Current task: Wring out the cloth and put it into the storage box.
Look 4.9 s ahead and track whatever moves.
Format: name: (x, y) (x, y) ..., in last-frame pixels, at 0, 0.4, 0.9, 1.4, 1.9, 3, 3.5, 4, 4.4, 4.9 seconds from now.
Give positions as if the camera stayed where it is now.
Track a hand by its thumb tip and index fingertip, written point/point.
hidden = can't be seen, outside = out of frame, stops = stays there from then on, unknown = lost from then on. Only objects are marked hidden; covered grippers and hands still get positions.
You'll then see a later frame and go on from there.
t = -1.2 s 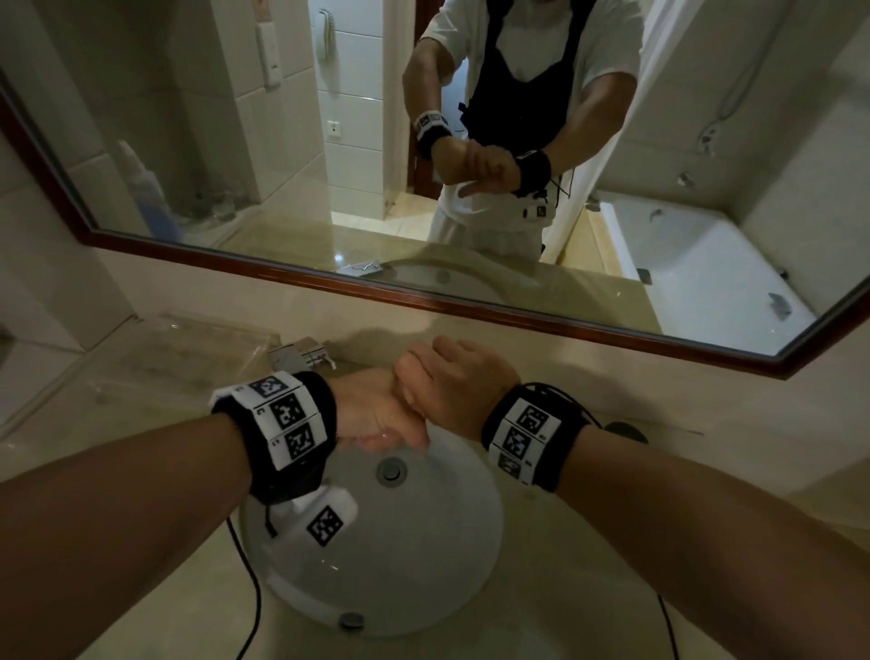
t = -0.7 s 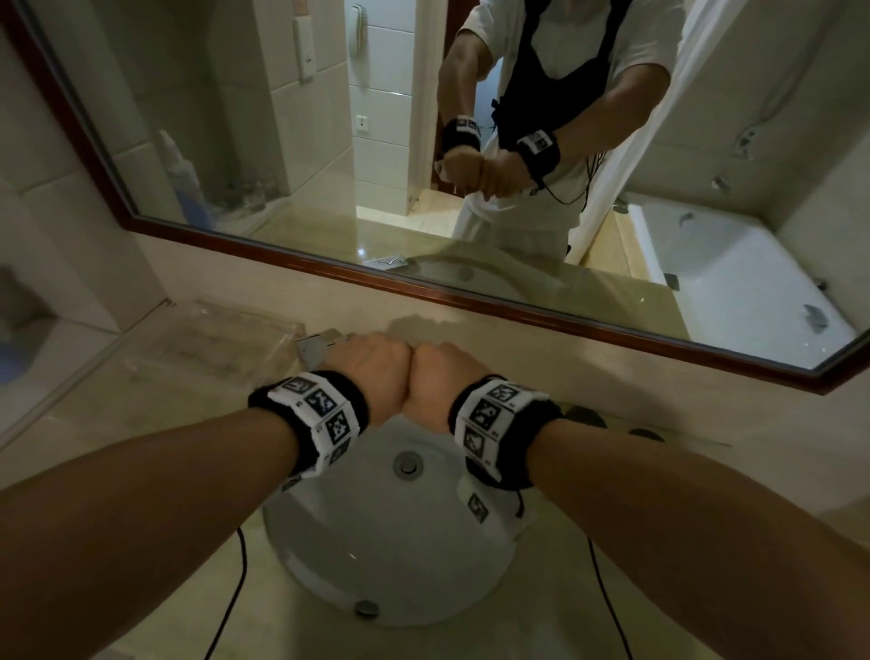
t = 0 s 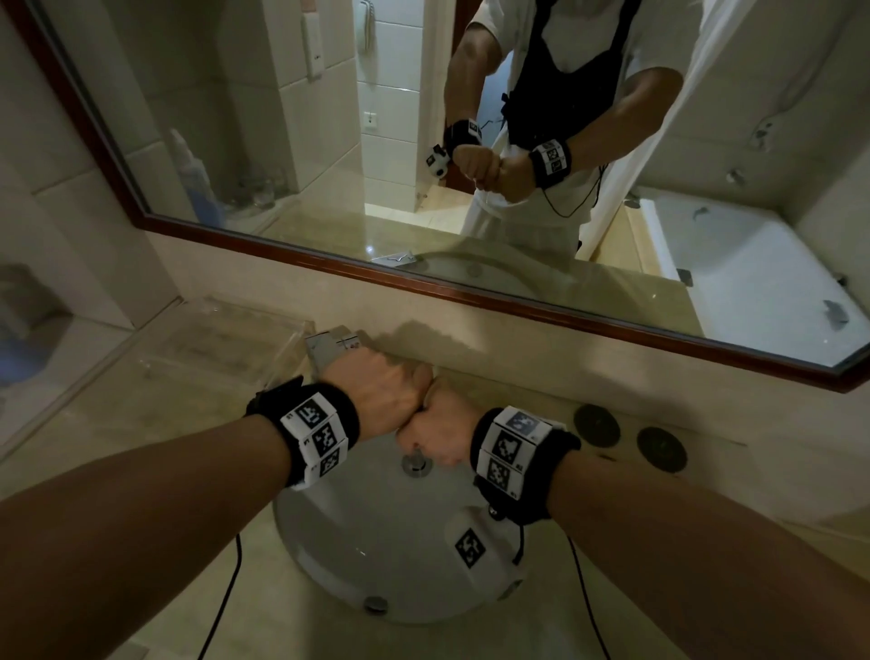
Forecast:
pink and gray cloth: (424, 397) (411, 390) (436, 315) (423, 341) (324, 331) (217, 300) (239, 347) (236, 354) stops
left hand: (406, 386)/(391, 399) (406, 390)/(410, 365) (440, 306)/(421, 317) (432, 335)/(425, 312) (296, 300)/(303, 305) (207, 297)/(210, 295) (223, 352)/(234, 356) (234, 333)/(234, 341) (238, 348)/(231, 348) (228, 333)/(237, 322)
right hand: (417, 446)/(429, 432) (405, 415)/(411, 415) (448, 332)/(469, 309) (425, 335)/(446, 277) (338, 308)/(332, 299) (238, 290)/(240, 297) (228, 355)/(248, 374) (237, 366)/(246, 359) (260, 346)/(259, 338) (263, 352)/(269, 332)

